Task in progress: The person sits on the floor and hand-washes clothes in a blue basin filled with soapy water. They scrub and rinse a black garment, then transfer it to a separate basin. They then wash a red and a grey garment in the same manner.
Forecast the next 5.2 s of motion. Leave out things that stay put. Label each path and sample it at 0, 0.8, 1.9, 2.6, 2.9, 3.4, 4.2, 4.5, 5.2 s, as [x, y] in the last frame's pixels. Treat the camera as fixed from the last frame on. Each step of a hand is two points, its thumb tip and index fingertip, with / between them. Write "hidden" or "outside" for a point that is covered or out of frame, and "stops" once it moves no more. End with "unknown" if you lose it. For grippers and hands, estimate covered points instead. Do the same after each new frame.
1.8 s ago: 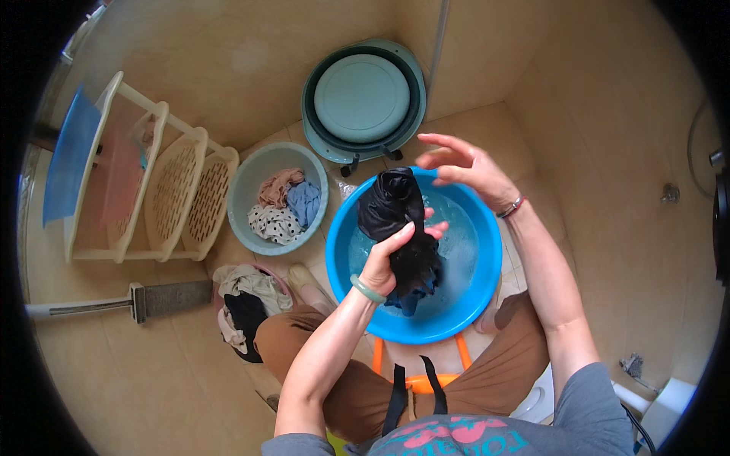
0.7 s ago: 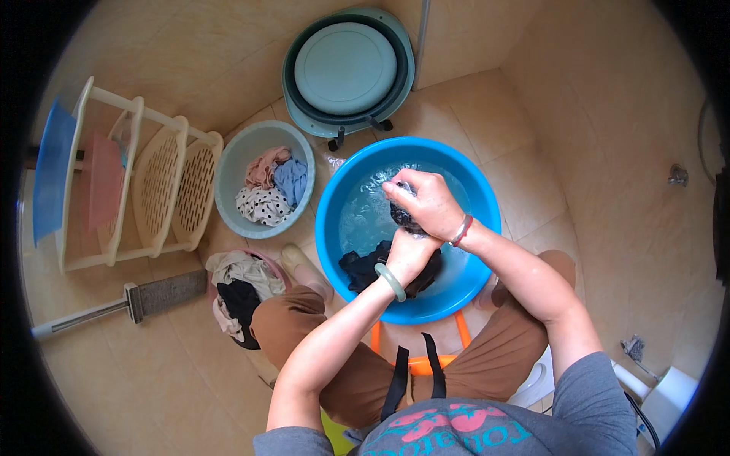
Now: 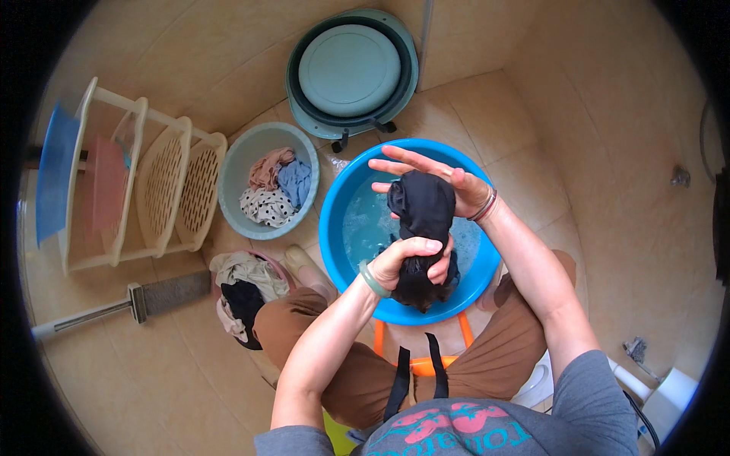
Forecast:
large black garment: [422, 231] [412, 240] [411, 265] [418, 277] [427, 266] [382, 281] [392, 277] [393, 282] [403, 289]
left hand: [435, 241]/[446, 253] [454, 233]/[444, 229] [411, 249]/[421, 253] [408, 277]/[418, 274] [423, 263]/[426, 262] [389, 236]/[411, 242] [407, 276]/[410, 265] unknown
right hand: [461, 170]/[387, 150] [399, 173]/[404, 199] [451, 260]/[449, 285] [420, 225]/[402, 226] [410, 228]/[415, 223] [412, 258]/[416, 236] [452, 215]/[419, 208] [410, 228]/[413, 226] [426, 220]/[441, 199]

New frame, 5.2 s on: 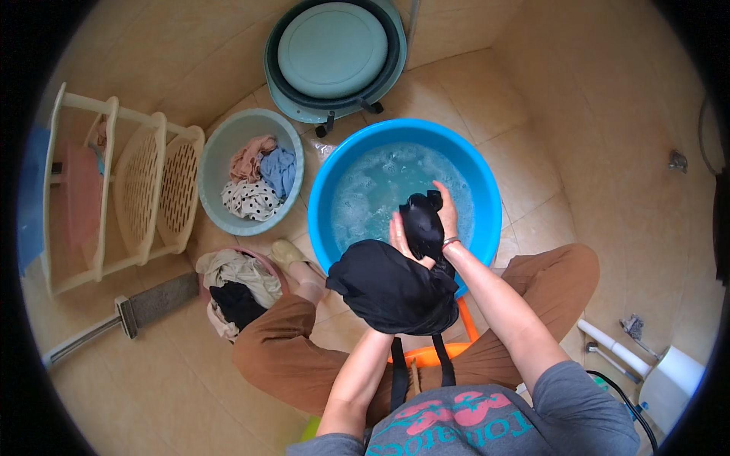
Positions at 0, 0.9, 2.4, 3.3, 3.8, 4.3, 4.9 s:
large black garment: [399, 277] [403, 270] [373, 267] [316, 232] [245, 176] [255, 179] [255, 179]
right hand: [420, 204]/[434, 181] [439, 198]/[413, 199] [372, 219]/[356, 194] [325, 213]/[332, 171] [253, 196]/[246, 164] [269, 202]/[272, 200] [248, 387]/[258, 382]

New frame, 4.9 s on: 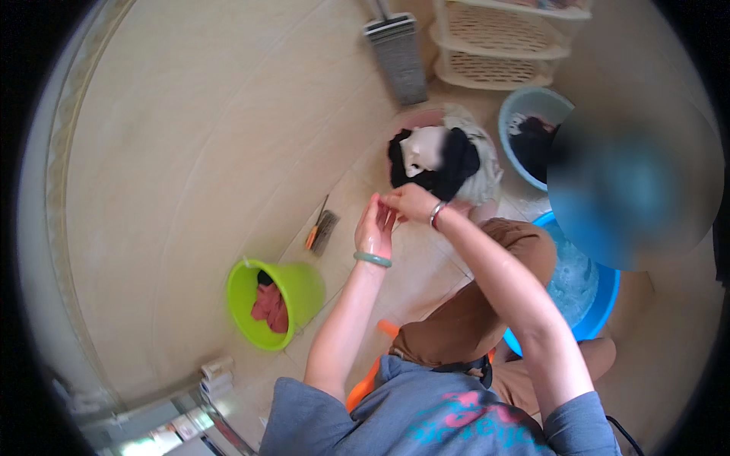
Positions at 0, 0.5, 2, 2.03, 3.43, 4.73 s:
lime green bucket: [273, 302] [272, 301] [392, 187] [409, 174] [659, 254] [650, 311]
dark navy garment: [265, 278] [265, 278] [265, 278] [265, 278] [265, 278] [579, 309]
left hand: [373, 199]/[378, 193] [288, 292]/[305, 287] [343, 230]/[341, 230] [356, 221]/[352, 221] [634, 332]/[635, 326] [575, 311]/[589, 301]
right hand: [381, 198]/[383, 207] [330, 269]/[329, 276] [439, 214]/[438, 208] [451, 210]/[454, 200] [599, 288]/[601, 278] [631, 315]/[626, 315]

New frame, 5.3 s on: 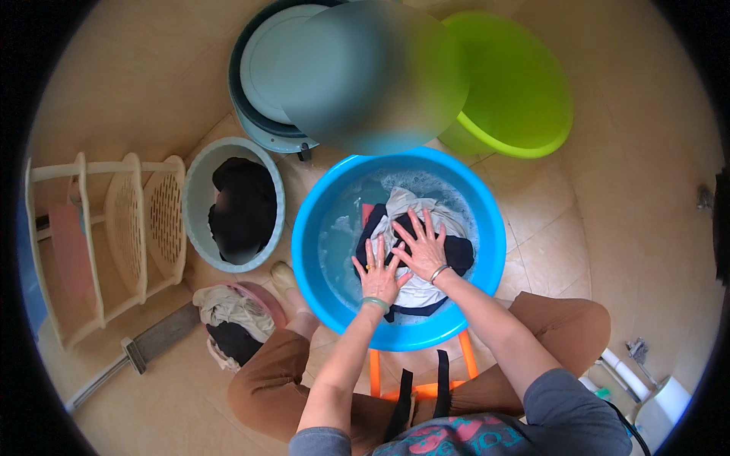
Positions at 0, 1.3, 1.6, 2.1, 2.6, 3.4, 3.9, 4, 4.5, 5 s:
light grey garment: [417, 245] [395, 244] [399, 257] [417, 306] [405, 308] [418, 304] [466, 317] [488, 304] [405, 249] [400, 207]
red garment: [368, 214] hidden [393, 236] [382, 340] [382, 340] [382, 340] [382, 340] [382, 340] [382, 340] [385, 300]
dark navy garment: [416, 260] [412, 283] [411, 290] [410, 281] [395, 276] [402, 266] [376, 270] [383, 270] [407, 274] [407, 274]
left hand: [412, 275]/[402, 245] [362, 219]/[362, 223] [374, 251]/[379, 256] [361, 278]/[363, 275] [366, 291]/[363, 276] [369, 300]/[383, 270] [402, 303]/[402, 270] [404, 299]/[404, 269] [400, 276]/[406, 238] [355, 212]/[349, 203]
right hand: [397, 250]/[396, 224] [395, 210]/[400, 205] [413, 250]/[417, 248] [437, 288]/[427, 273] [413, 300]/[412, 285] [400, 332]/[402, 330] outside outside [439, 213]/[432, 205] [445, 183]/[431, 177]

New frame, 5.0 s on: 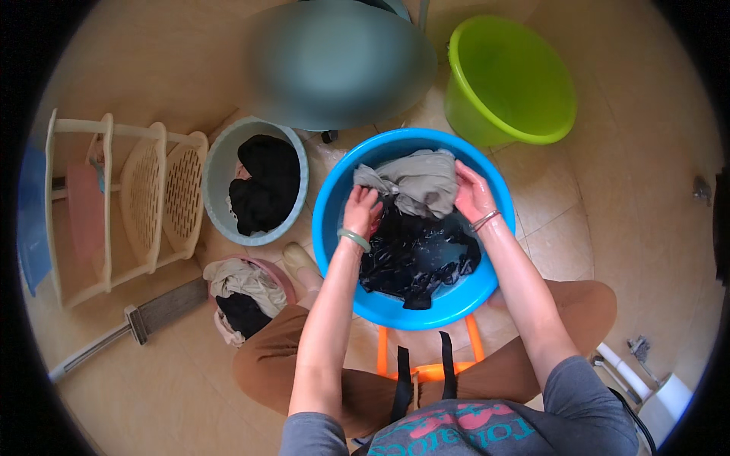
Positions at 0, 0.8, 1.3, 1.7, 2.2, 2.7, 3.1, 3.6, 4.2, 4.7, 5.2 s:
light grey garment: [416, 182] [404, 198] [385, 200] [391, 211] [377, 194] [394, 212] [387, 212] [382, 212] [390, 206] [388, 215] [383, 212]
red garment: [400, 268] [398, 256] [420, 226] stops
dark navy garment: [417, 253] [406, 275] [429, 232] stops
left hand: [373, 189]/[366, 183] [414, 295]/[412, 289] [410, 219]/[404, 198] [390, 228]/[391, 224] [370, 195]/[384, 194] [375, 207]/[394, 205] [372, 209]/[379, 209] [365, 202]/[380, 205] [373, 211]/[387, 205] [368, 212]/[380, 209] [371, 200]/[387, 201]
right hand: [456, 164]/[443, 160] [426, 211]/[421, 204] [414, 214]/[412, 191] [414, 207]/[412, 186] [389, 202]/[394, 187] [355, 255]/[362, 249] [391, 197]/[395, 200] [406, 197]/[407, 190] [351, 251]/[365, 246] [391, 191]/[396, 192] [403, 196]/[406, 192]

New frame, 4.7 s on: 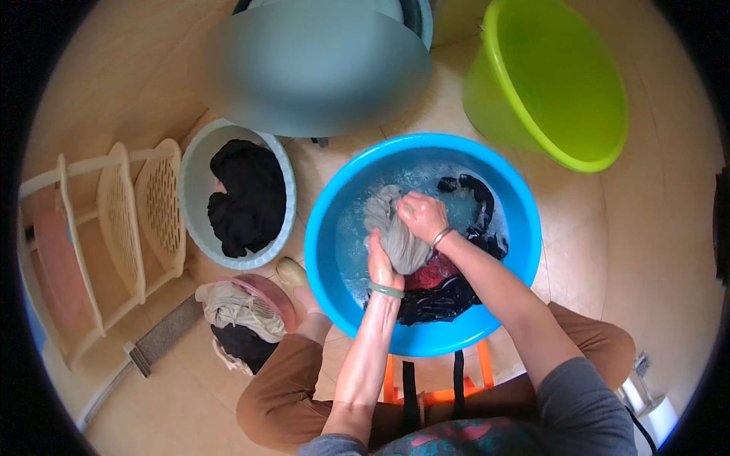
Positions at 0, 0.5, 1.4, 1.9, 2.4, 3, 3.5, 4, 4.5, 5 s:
light grey garment: [397, 230] [391, 223] [405, 236] [390, 228] [409, 248] [420, 265] [416, 291] [433, 347] [424, 354] [433, 313]
left hand: [373, 229]/[387, 221] [376, 212]/[395, 209] [382, 230]/[395, 221] [374, 227]/[381, 221] [376, 217]/[412, 215] [375, 260]/[391, 247] [383, 267]/[393, 257] [420, 368]/[433, 358] [374, 303]/[417, 298] [390, 272]/[403, 270]
right hand: [401, 202]/[407, 202] [413, 203]/[417, 197] [403, 216]/[408, 220] [423, 229]/[422, 214] [380, 308]/[385, 298] [385, 307]/[397, 308] [442, 308]/[446, 299] [449, 304]/[440, 286] [421, 386]/[427, 370] [390, 336]/[392, 324]

